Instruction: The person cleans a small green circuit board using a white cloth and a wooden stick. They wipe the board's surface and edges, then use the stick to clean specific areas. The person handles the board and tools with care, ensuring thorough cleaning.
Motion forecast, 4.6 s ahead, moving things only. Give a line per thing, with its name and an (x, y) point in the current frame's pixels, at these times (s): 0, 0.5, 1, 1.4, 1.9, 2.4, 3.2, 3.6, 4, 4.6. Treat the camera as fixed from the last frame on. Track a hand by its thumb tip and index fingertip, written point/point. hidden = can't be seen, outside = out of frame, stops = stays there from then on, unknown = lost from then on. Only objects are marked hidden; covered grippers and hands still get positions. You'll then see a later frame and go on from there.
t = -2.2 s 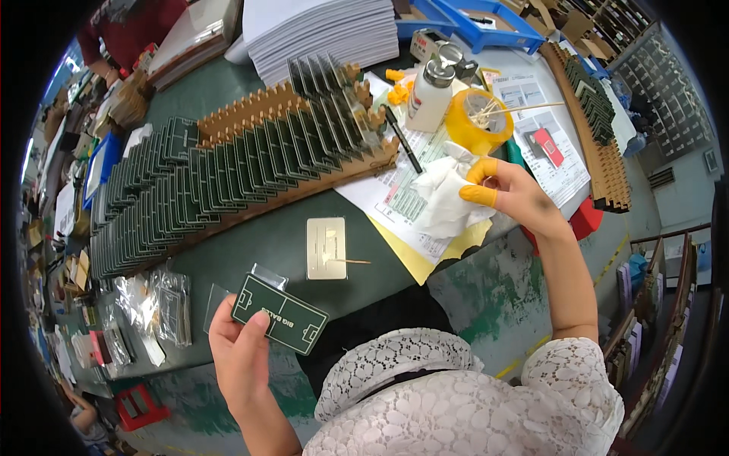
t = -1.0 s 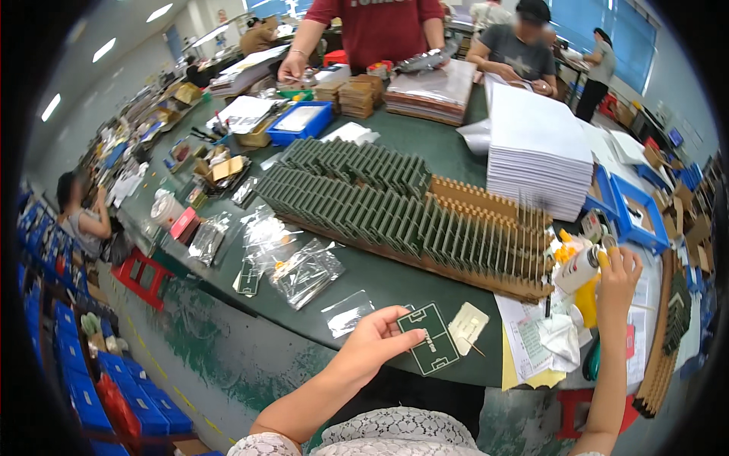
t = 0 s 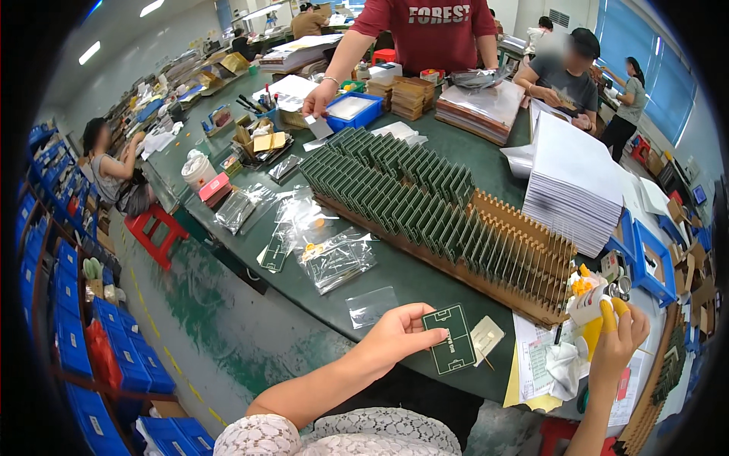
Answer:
right hand: (605, 324)/(610, 303) (607, 327)/(610, 305) (606, 330)/(610, 308) (605, 330)/(608, 308) (602, 334)/(607, 314) (603, 336)/(608, 316) (603, 334)/(609, 314) (606, 337)/(611, 316) (607, 338)/(611, 316) (598, 337)/(604, 317)

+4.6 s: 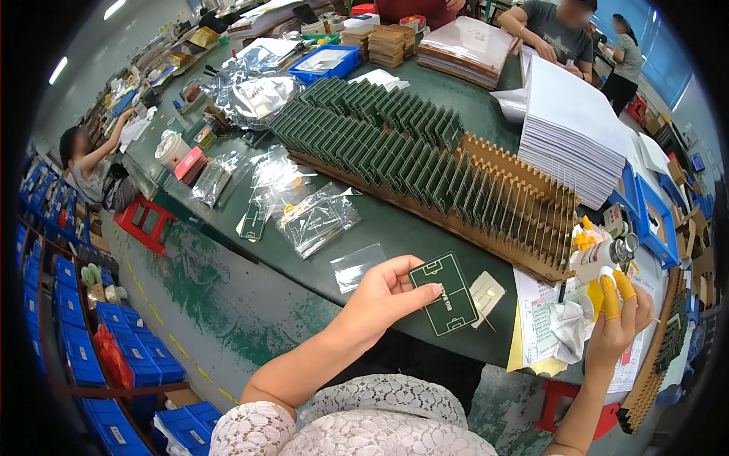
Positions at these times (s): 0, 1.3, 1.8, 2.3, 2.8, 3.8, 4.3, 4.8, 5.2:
green soccer-field board: (444, 294) (432, 289) (392, 291) (388, 303) (422, 287) (512, 260) (496, 269) (495, 315) (488, 329)
white cloth: (607, 275) (612, 271) (624, 278) (638, 302) (624, 300) (641, 310) (629, 301) (583, 305) (551, 295)
left hand: (439, 289)/(438, 280) (425, 284)/(429, 271) (382, 291)/(391, 266) (376, 302)/(384, 276) (411, 280)/(417, 265) (506, 254)/(501, 241) (488, 265)/(484, 248) (492, 310)/(490, 301) (484, 328)/(483, 316)
right hand: (606, 300)/(612, 278) (612, 296)/(616, 275) (628, 304)/(633, 280) (639, 328)/(648, 307) (625, 322)/(636, 297) (635, 311)/(643, 306) (631, 325)/(637, 310) (565, 334)/(571, 325) (531, 331)/(531, 325)

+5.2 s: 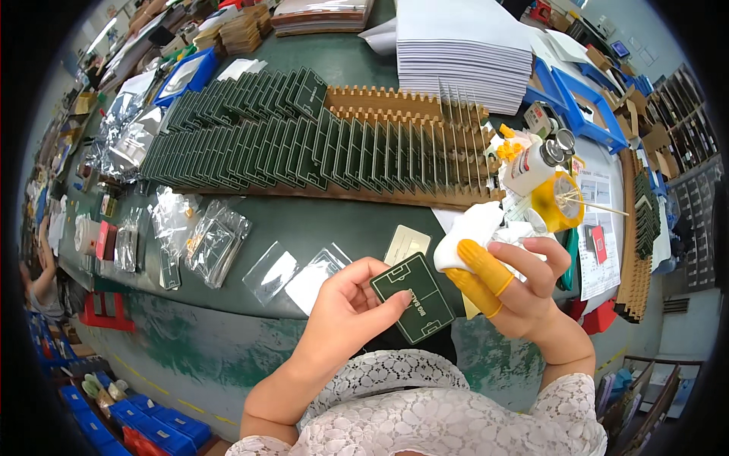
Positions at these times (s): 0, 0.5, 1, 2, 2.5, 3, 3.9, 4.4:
green soccer-field board: (412, 298) (413, 298) (395, 275) (360, 249) (359, 245) (359, 241) (334, 246) (326, 245)
white cloth: (476, 234) (457, 231) (467, 246) (463, 277) (486, 262) (523, 270) (524, 241) (536, 246)
left hand: (407, 297)/(402, 285) (408, 294)/(402, 281) (386, 269)/(383, 259) (341, 244)/(343, 233) (342, 242)/(339, 232) (342, 236)/(341, 224) (315, 244)/(313, 227) (309, 242)/(306, 224)
right hand: (467, 281)/(463, 277) (452, 281)/(444, 275) (459, 296)/(453, 292) (478, 272)/(471, 252) (511, 266)/(508, 249) (537, 250)/(528, 235) (544, 233)/(537, 228) (562, 225)/(553, 224)

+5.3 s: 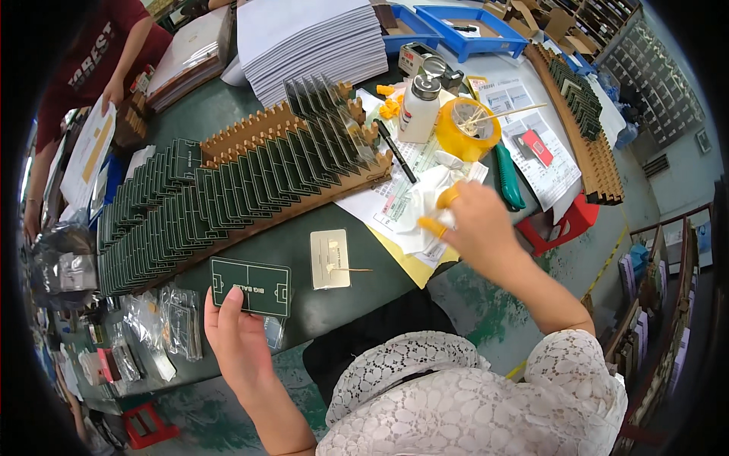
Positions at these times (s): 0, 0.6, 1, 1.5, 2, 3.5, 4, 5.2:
green soccer-field board: (251, 286) (244, 292) (260, 283) (251, 287) (251, 290) (264, 270) (267, 275) (305, 276)
white cloth: (433, 199) (440, 198) (417, 202) (449, 175) (446, 174) (377, 222) (374, 209) (462, 186)
left hand: (232, 292)/(227, 272) (227, 298)/(221, 279) (244, 292)/(235, 278) (233, 295)/(227, 278) (233, 295)/(229, 281) (249, 271)/(245, 268) (252, 274)/(247, 271) (293, 273)/(282, 249)
right hand: (443, 215)/(449, 203) (477, 182)/(475, 183) (464, 207)/(448, 182) (477, 151)/(463, 148) (476, 142)/(462, 131) (387, 264)/(373, 257) (386, 248)/(380, 244) (446, 186)/(435, 160)

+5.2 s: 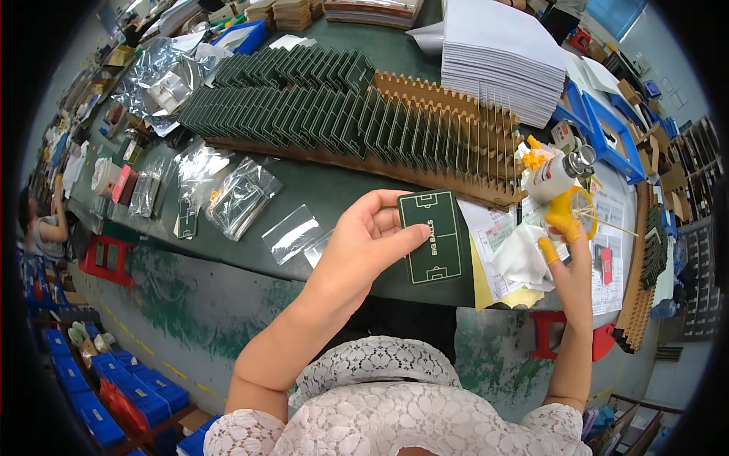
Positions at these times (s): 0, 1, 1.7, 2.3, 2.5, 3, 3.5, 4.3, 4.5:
green soccer-field board: (431, 237) (404, 240) (372, 7) (461, 263) (460, 262) (458, 234) (369, 56) (359, 79) (359, 80)
left hand: (428, 228)/(422, 203) (409, 225)/(400, 211) outside (478, 295)/(486, 294) (463, 290)/(477, 290) (419, 222)/(443, 213) (381, 46)/(367, 31) (372, 73)/(358, 52) (370, 74)/(358, 51)
right hand: (546, 246)/(551, 223) (540, 253)/(530, 221) (541, 234)/(548, 216) (517, 261)/(525, 196) (500, 268)/(521, 192) (486, 241)/(513, 180) (534, 216)/(558, 195) (531, 227)/(554, 204) (531, 225)/(554, 202)

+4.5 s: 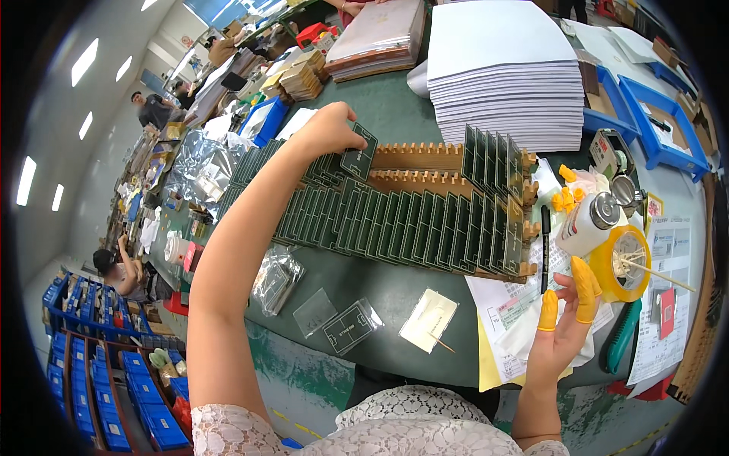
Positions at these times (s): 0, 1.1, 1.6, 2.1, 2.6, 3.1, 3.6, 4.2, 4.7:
green soccer-field board: (350, 326) (352, 327) (337, 320) (363, 356) (372, 344) (355, 357) (345, 350) (337, 337) (330, 343)
clear plastic sleeve: (352, 325) (358, 324) (347, 313) (333, 323) (321, 296) stops
left hand: (362, 147)/(350, 122) (350, 337)/(340, 313) (332, 329)/(323, 319) (295, 307)/(303, 311) (314, 334)/(322, 334) (346, 399)/(346, 338) (353, 378)/(338, 329) (350, 363)/(329, 314) (348, 371)/(327, 319)
right hand: (547, 298)/(576, 267) (482, 324)/(497, 293) (377, 350)/(382, 315) (370, 370)/(377, 328) (380, 359)/(390, 315) (374, 360)/(382, 311) (380, 361)/(380, 329) (450, 350)/(451, 332) (464, 358)/(467, 343)

